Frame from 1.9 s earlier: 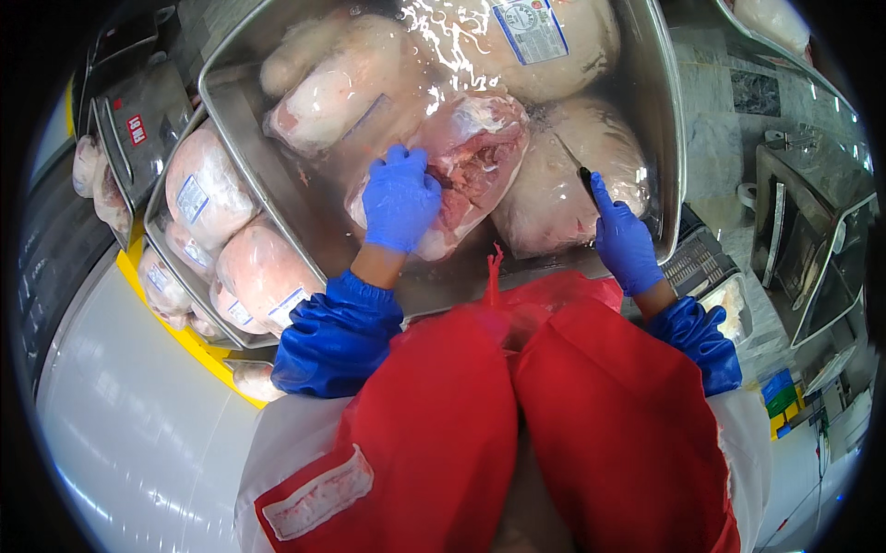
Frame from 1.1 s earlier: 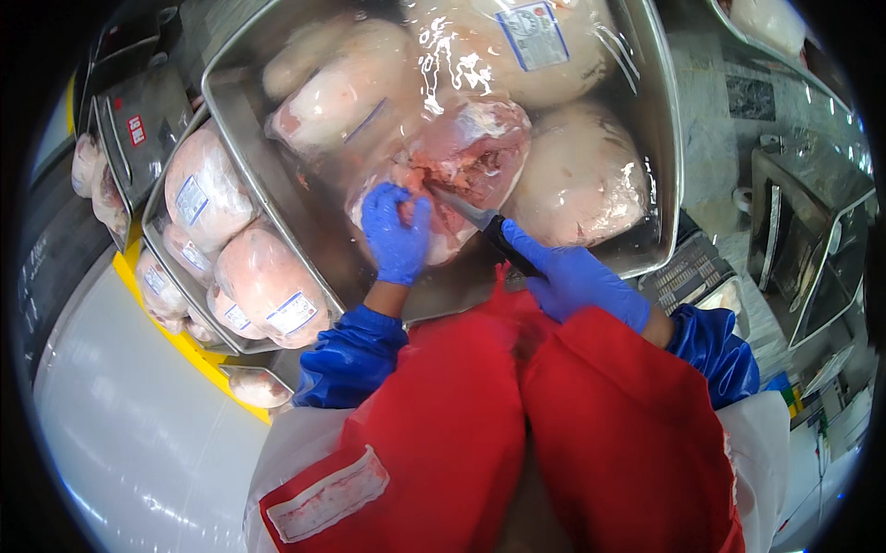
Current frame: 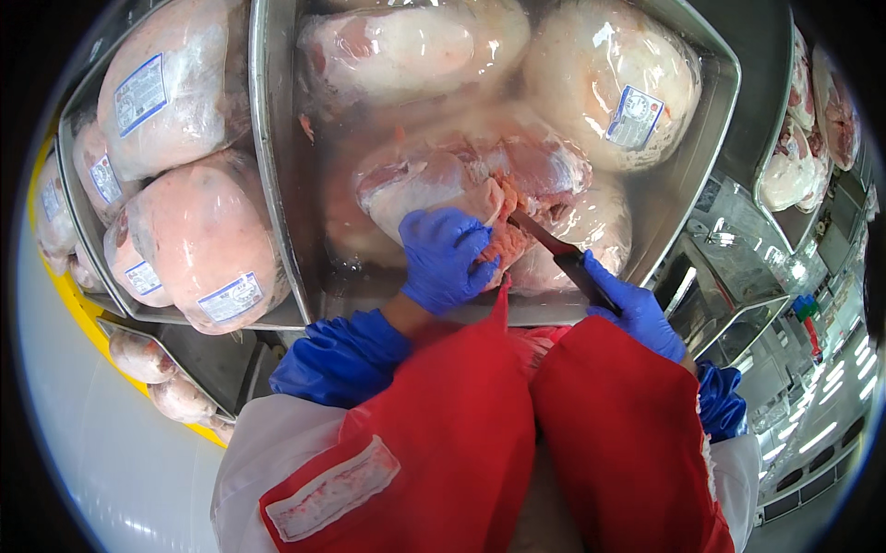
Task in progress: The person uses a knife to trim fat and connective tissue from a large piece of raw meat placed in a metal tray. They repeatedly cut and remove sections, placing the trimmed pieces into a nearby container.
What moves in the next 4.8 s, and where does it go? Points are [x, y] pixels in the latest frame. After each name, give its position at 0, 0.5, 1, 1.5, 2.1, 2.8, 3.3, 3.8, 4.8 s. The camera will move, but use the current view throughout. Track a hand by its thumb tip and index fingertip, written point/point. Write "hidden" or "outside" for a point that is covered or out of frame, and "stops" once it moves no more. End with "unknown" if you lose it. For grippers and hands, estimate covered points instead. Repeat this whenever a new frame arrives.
black-handled knife: [565, 254] [540, 248] [581, 210] [549, 219] [548, 233] [524, 257] [556, 241] [533, 242] [520, 228]
large skinned raw pork leg: [473, 191] [478, 194] [492, 202] [487, 191] [488, 194] [472, 193] [472, 189] [475, 193] [480, 194]
left hand: [489, 260]/[487, 237] [482, 248]/[479, 228] [477, 216]/[471, 198] [477, 225]/[475, 207] [476, 228]/[476, 210] [484, 251]/[484, 234] [488, 250]/[486, 230] [485, 249]/[483, 225] [429, 210]/[427, 189]
right hand: [593, 308]/[587, 253] [571, 291]/[562, 254] [636, 248]/[594, 216] [589, 261]/[566, 229] [582, 293]/[570, 232] [525, 319]/[545, 267] [587, 296]/[578, 242] [552, 301]/[556, 240] [548, 287]/[530, 229]

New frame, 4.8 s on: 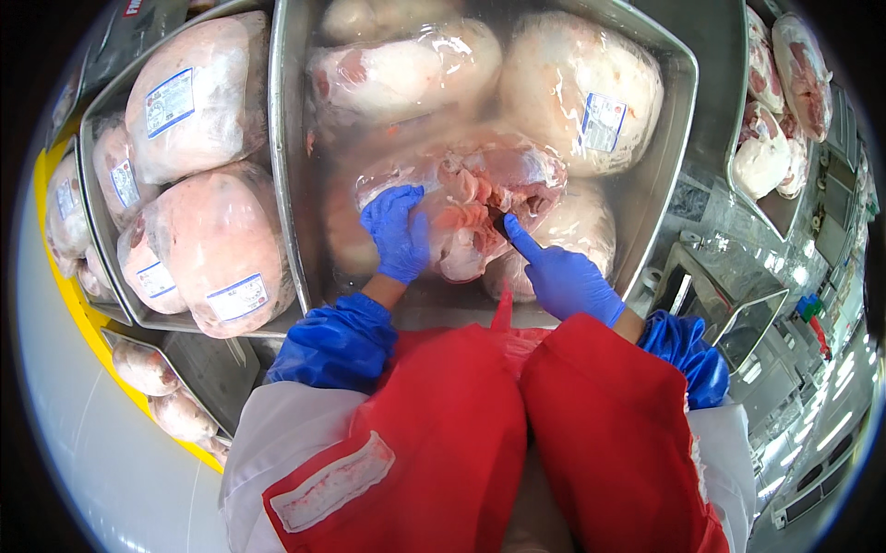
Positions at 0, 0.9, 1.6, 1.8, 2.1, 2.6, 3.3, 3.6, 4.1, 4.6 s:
black-handled knife: [501, 224] [531, 240] [535, 220] [532, 228] [539, 216] [532, 228] [497, 228] [493, 228] [530, 234] [525, 234]
left hand: [420, 215]/[417, 195] [457, 178]/[454, 172] [453, 172]/[447, 173] [460, 173]/[453, 174] [460, 177]/[449, 173] [443, 161]/[436, 164] [423, 154]/[425, 155] [393, 148]/[397, 144] [413, 150]/[420, 143] [449, 189]/[438, 177]
right hand: [533, 277]/[510, 223] [561, 295]/[551, 235] [592, 247]/[545, 233] [587, 269]/[544, 231] [589, 250]/[555, 210] [582, 255]/[542, 232] [533, 265]/[503, 221] [530, 266]/[500, 227] [569, 273]/[539, 227] [578, 271]/[538, 231]

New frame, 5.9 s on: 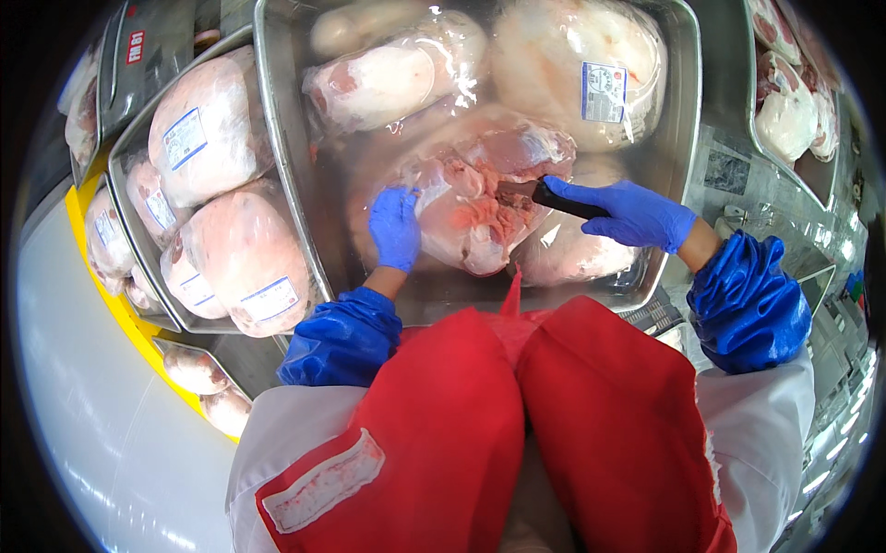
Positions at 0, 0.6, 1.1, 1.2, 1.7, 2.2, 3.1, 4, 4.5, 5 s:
black-handled knife: [540, 192] [548, 222] [543, 219] [542, 220] [542, 204] [558, 230] [513, 235] [535, 234] [499, 232] [550, 256]
large skinned raw pork leg: [478, 187] [505, 154] [485, 150] [487, 147] [478, 134] [482, 154] [475, 162] [483, 158] stops
left hand: [412, 197]/[409, 194] [444, 221]/[442, 217] [431, 210]/[430, 206] [429, 208]/[428, 204] [432, 205]/[428, 202] [438, 198]/[437, 192] [377, 172]/[375, 170] [375, 153]/[374, 157] [377, 154]/[374, 158] [381, 158]/[378, 160]
right hand: [598, 229]/[549, 185] [616, 242]/[574, 204] [592, 229]/[564, 205] [590, 231]/[564, 208] [589, 208]/[561, 188] [602, 250]/[589, 218] [545, 259]/[539, 226] [570, 266]/[548, 228] [537, 260]/[514, 228] [577, 289]/[560, 248]

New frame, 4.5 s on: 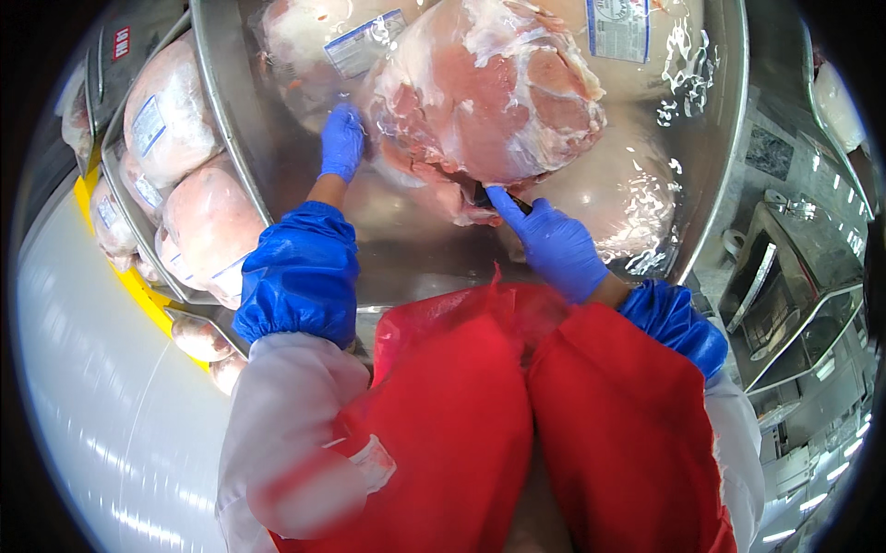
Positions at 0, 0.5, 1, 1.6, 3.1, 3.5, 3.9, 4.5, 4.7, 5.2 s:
black-handled knife: [485, 196] [543, 230] [526, 221] [545, 235] [510, 223] [517, 237] [513, 235] [542, 256] [551, 248] [532, 205]
large skinned raw pork leg: [479, 104] [483, 102] [486, 103] [491, 102] [502, 97] [497, 95] [505, 95] [504, 91] [496, 91] [495, 89]
left hand: [352, 110]/[352, 115] [358, 114]/[358, 117] [362, 112]/[360, 120] [363, 108]/[366, 118] [377, 100]/[376, 104] [381, 102]/[384, 110] [389, 98]/[392, 107] [385, 108]/[385, 114] [386, 114]/[380, 121] [380, 109]/[382, 116]
right hand: [535, 233]/[503, 191] [576, 277]/[557, 221] [554, 273]/[545, 229] [574, 289]/[565, 249] [531, 274]/[533, 220] [531, 300]/[534, 259] [521, 296]/[534, 243] [552, 326]/[564, 264] [573, 314]/[573, 243] [571, 265]/[558, 207]

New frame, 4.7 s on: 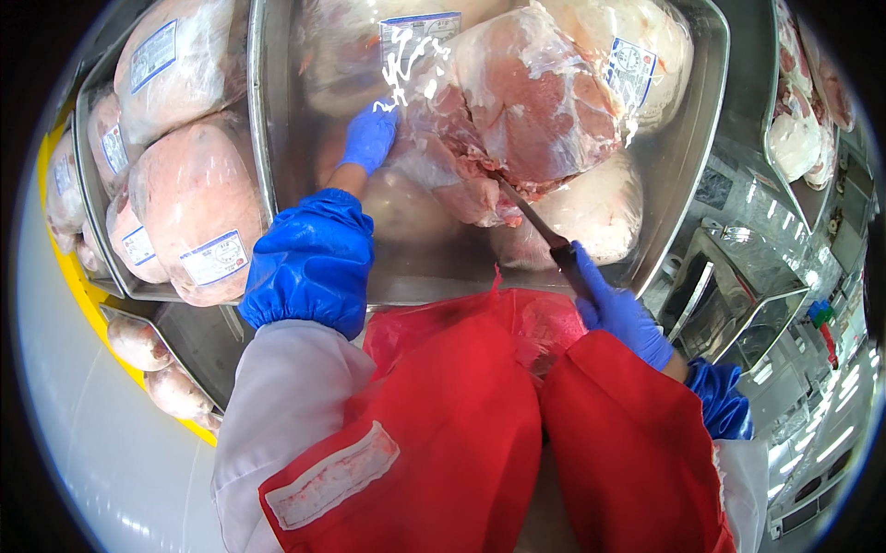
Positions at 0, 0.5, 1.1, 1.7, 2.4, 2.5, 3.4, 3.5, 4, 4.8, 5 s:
black-handled knife: [561, 250] [551, 211] [569, 229] [548, 208] [523, 196] [519, 195] [534, 198] [534, 196] [565, 212] [543, 196] [534, 210]
large skinned raw pork leg: [505, 111] [506, 109] [508, 112] [508, 111] [505, 108] [506, 111] [473, 117] [472, 115] [473, 111] [482, 109] [487, 109]
left hand: [398, 111]/[387, 117] [394, 104]/[390, 113] [390, 107]/[390, 112] [392, 107]/[389, 112] [389, 106]/[386, 113] [391, 108]/[386, 113] [436, 142]/[426, 144] [436, 151]/[426, 150] [435, 153]/[427, 152] [433, 155]/[429, 153] [434, 145]/[430, 142]
right hand: [579, 308]/[581, 246] [585, 262]/[570, 215] [610, 278]/[588, 214] [589, 236]/[561, 200] [565, 227]/[535, 189] [562, 224]/[534, 187] [579, 217]/[542, 194] [580, 209]/[541, 192] [606, 242]/[575, 206] [578, 219]/[559, 187] [564, 245]/[555, 205]

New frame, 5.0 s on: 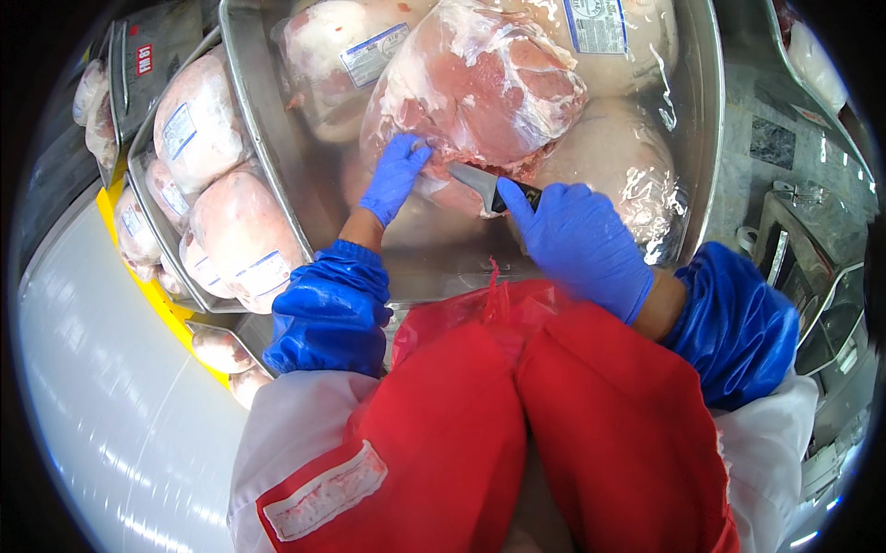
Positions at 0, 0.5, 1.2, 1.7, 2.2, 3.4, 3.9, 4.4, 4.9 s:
black-handled knife: [498, 192] [528, 183] [507, 194] [548, 193] [564, 194] [531, 212] [527, 191] [533, 229] [533, 206]
large skinned raw pork leg: [471, 102] [472, 100] [472, 102] [471, 103] [470, 106] [512, 101] [509, 92] stops
left hand: [427, 150]/[426, 147] [426, 155]/[426, 149] [442, 174]/[438, 160] [429, 154]/[428, 150] [432, 152]/[432, 151] [446, 132]/[450, 133] [451, 129]/[456, 130] stops
right hand: [544, 222]/[519, 181] [578, 201]/[540, 175] [558, 232]/[525, 183] [603, 235]/[566, 187] [617, 237]/[577, 178] [561, 262]/[553, 204] [574, 244]/[543, 180] [549, 282]/[551, 233] [564, 260]/[556, 203]

